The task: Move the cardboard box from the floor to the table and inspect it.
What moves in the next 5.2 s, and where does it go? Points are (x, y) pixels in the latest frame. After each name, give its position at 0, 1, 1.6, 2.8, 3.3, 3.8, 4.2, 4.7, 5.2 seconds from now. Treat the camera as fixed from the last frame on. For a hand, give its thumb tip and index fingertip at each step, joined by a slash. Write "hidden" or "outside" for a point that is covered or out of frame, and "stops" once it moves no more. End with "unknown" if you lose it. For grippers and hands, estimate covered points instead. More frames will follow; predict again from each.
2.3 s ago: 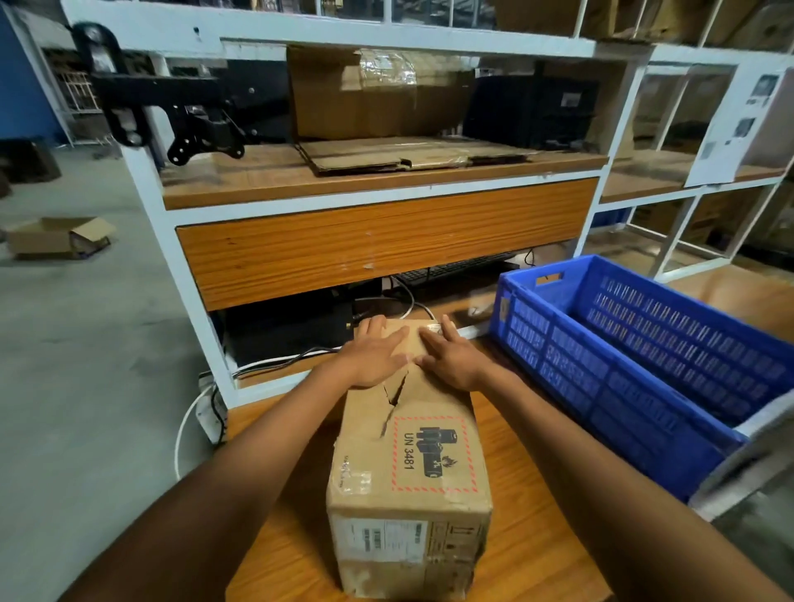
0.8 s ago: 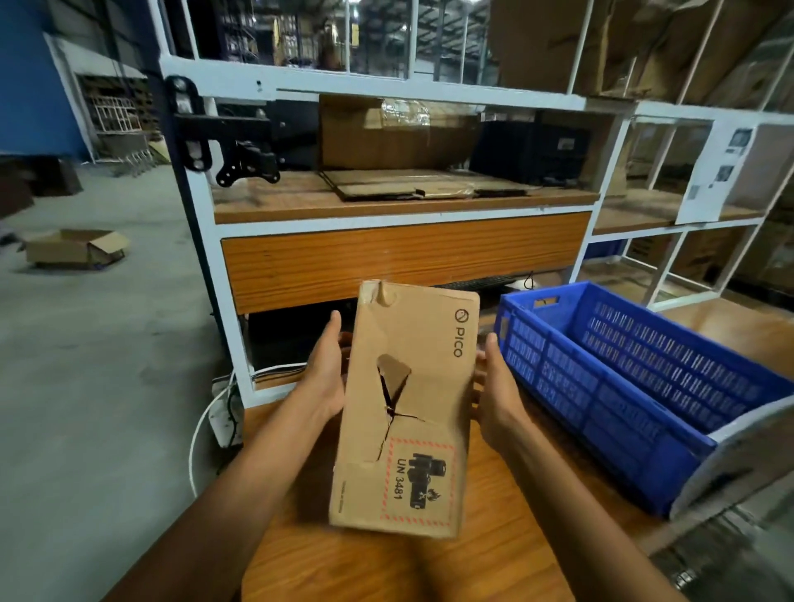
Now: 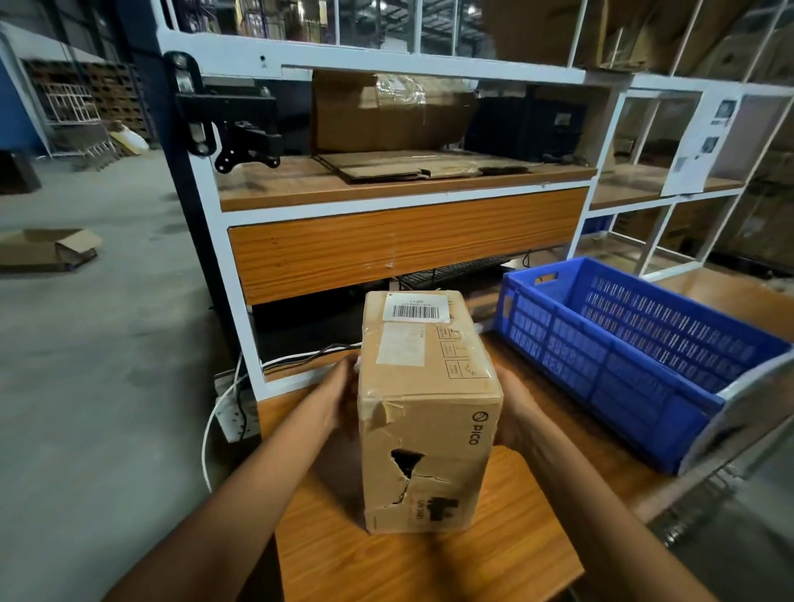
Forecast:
torn PICO cardboard box: (426, 410) (424, 425) (419, 433) (427, 448) (426, 445) (419, 438) (418, 433) (425, 369) (427, 411)
left hand: (360, 353)/(370, 372) (356, 367)/(383, 387) (404, 405)/(407, 393) (424, 350)/(418, 342) (419, 335)/(422, 318) (386, 341)/(388, 327) (354, 363)/(379, 388) (351, 266)/(388, 286) (388, 407)/(427, 324)
right hand: (472, 355)/(454, 378) (480, 382)/(444, 395) (421, 410)/(428, 394) (424, 364)/(430, 347) (421, 354)/(430, 337) (431, 398)/(431, 388) (482, 368)/(455, 384) (485, 306)/(485, 302) (473, 336)/(498, 317)

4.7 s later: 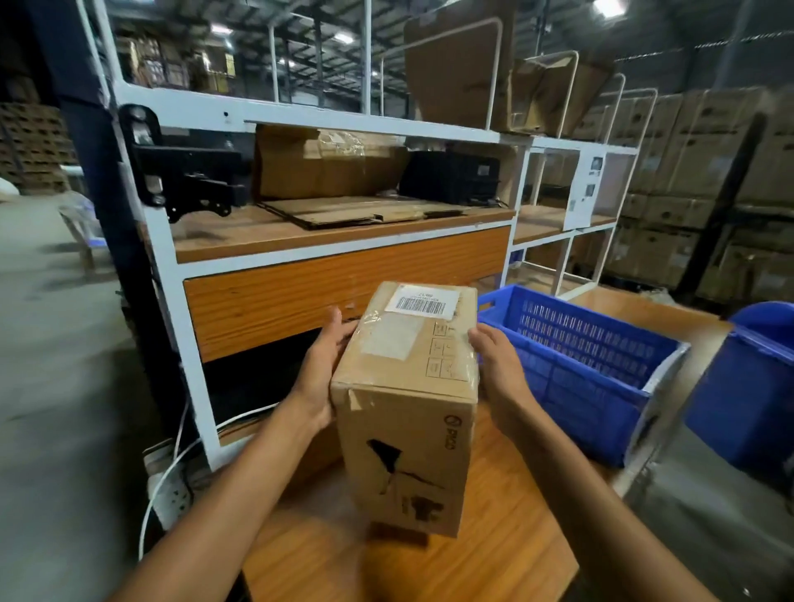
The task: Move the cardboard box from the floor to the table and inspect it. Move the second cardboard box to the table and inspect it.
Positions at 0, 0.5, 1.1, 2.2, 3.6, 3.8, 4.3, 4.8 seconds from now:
torn PICO cardboard box: (407, 403) (410, 446) (425, 402) (551, 252) (524, 309) stops
left hand: (341, 308)/(374, 325) (389, 446)/(409, 358) (388, 365)/(368, 334) (572, 201)/(522, 199) (554, 278)/(536, 258) (584, 271)/(570, 243) (700, 374)/(689, 336) outside
right hand: (465, 335)/(461, 332) (453, 365)/(470, 344) (484, 332)/(495, 340) (618, 204)/(621, 204) (566, 287)/(570, 254) (598, 285)/(610, 261) (754, 385)/(791, 358) unknown

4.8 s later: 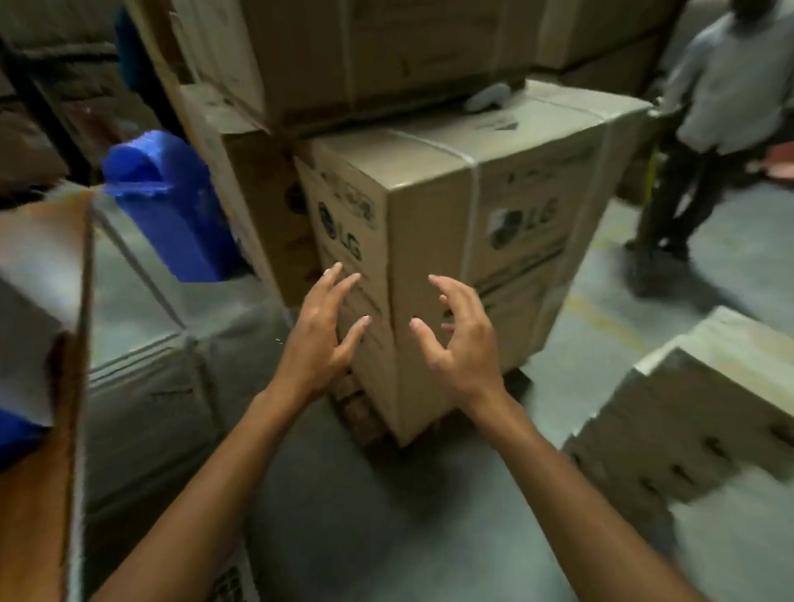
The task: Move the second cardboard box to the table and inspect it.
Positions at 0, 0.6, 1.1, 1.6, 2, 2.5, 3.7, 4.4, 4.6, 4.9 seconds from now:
taped PICO cardboard box: (726, 379) (726, 379) (741, 377) (722, 378) (638, 361) (478, 416) outside outside outside outside
left hand: (364, 321)/(355, 276) (706, 348)/(712, 350) (704, 320)/(699, 329) (697, 321)/(679, 322) (614, 334)/(606, 322) (435, 457)/(421, 433) outside outside outside outside
right hand: (411, 318)/(426, 276) outside outside outside (762, 375)/(768, 350) (573, 382)/(558, 348) outside outside outside outside

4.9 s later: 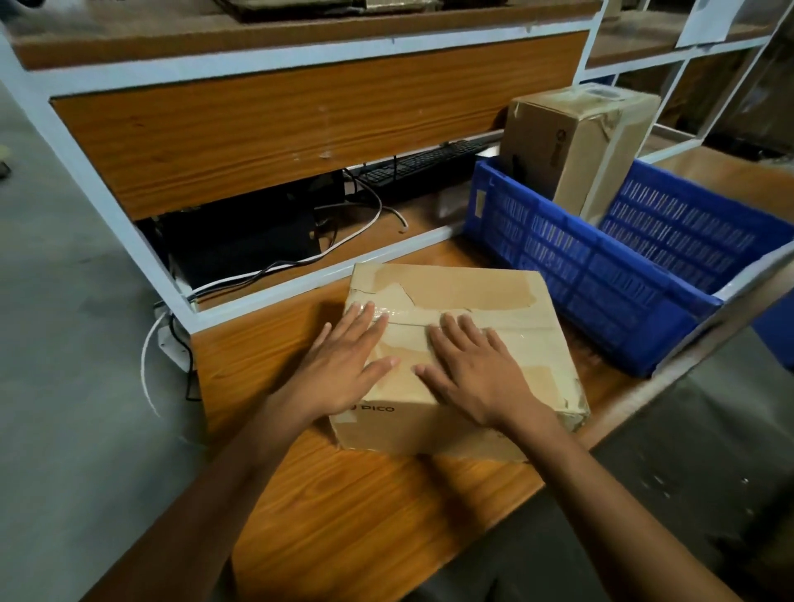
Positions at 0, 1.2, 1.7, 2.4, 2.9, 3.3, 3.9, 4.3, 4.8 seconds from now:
taped PICO cardboard box: (454, 360) (448, 364) (443, 357) (442, 339) (452, 355) (449, 363) (449, 380) (450, 379) (448, 385)
left hand: (393, 355)/(386, 309) (445, 348)/(446, 276) (484, 329)/(478, 288) (373, 272)/(370, 279) (422, 359)/(417, 296) (405, 381)/(415, 301) (424, 363)/(424, 285) (437, 358)/(433, 276) (434, 274)/(432, 274)
right hand: (419, 359)/(428, 319) (470, 348)/(448, 292) (480, 336)/(480, 289) (484, 312)/(530, 298) (483, 372)/(477, 306) (486, 386)/(469, 321) (476, 364)/(471, 324) (462, 355)/(455, 293) (456, 334)/(450, 274)

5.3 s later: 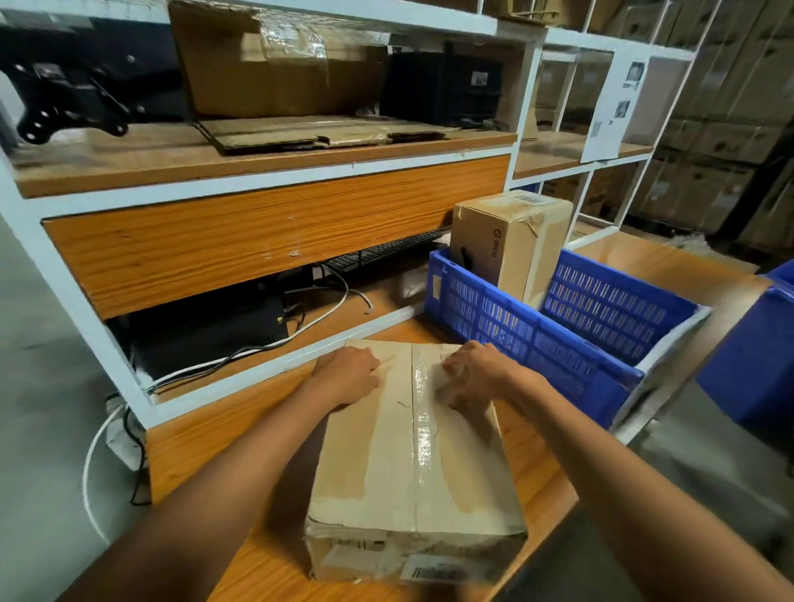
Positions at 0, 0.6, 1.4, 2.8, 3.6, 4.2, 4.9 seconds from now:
taped PICO cardboard box: (414, 465) (413, 464) (411, 478) (404, 384) stops
left hand: (377, 375)/(376, 362) (403, 427)/(391, 384) (392, 438)/(368, 374) (364, 323)/(361, 308) (373, 289)/(372, 302) (422, 297)/(415, 311) (438, 314)/(438, 307)
right hand: (444, 401)/(442, 364) (443, 439)/(436, 399) (430, 456)/(447, 399) (425, 331)/(425, 323) (382, 308)/(388, 296) (432, 289)/(432, 292) (433, 317)/(439, 311)

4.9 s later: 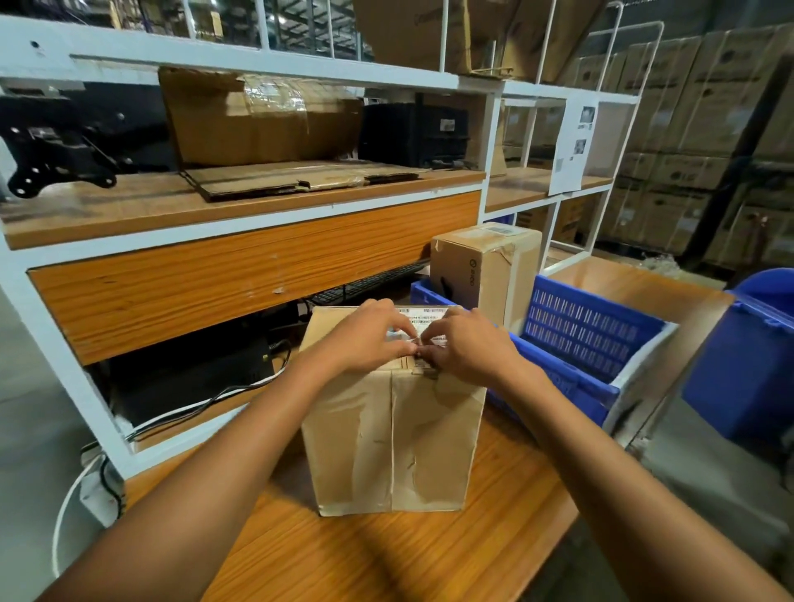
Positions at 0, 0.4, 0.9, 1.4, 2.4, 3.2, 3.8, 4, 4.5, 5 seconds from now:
taped PICO cardboard box: (392, 407) (392, 408) (393, 408) (386, 403) (393, 469) (394, 490) (396, 496) (399, 494) (394, 496) (391, 493)
left hand: (418, 342)/(419, 335) (387, 348)/(387, 347) (357, 317)/(353, 301) (329, 333)/(316, 317) (357, 474)/(357, 461) (372, 474)/(368, 428) (372, 420)/(368, 395) (373, 414)/(367, 383) (372, 396)/(367, 378) (374, 417)/(365, 391)
right hand: (414, 345)/(419, 339) (422, 353)/(419, 352) (415, 333)/(421, 324) (442, 358)/(447, 334) (406, 474)/(407, 448) (381, 500)/(392, 466) (367, 436)/(383, 396) (367, 438)/(384, 396) (414, 431)/(408, 390) (419, 473)/(406, 402)

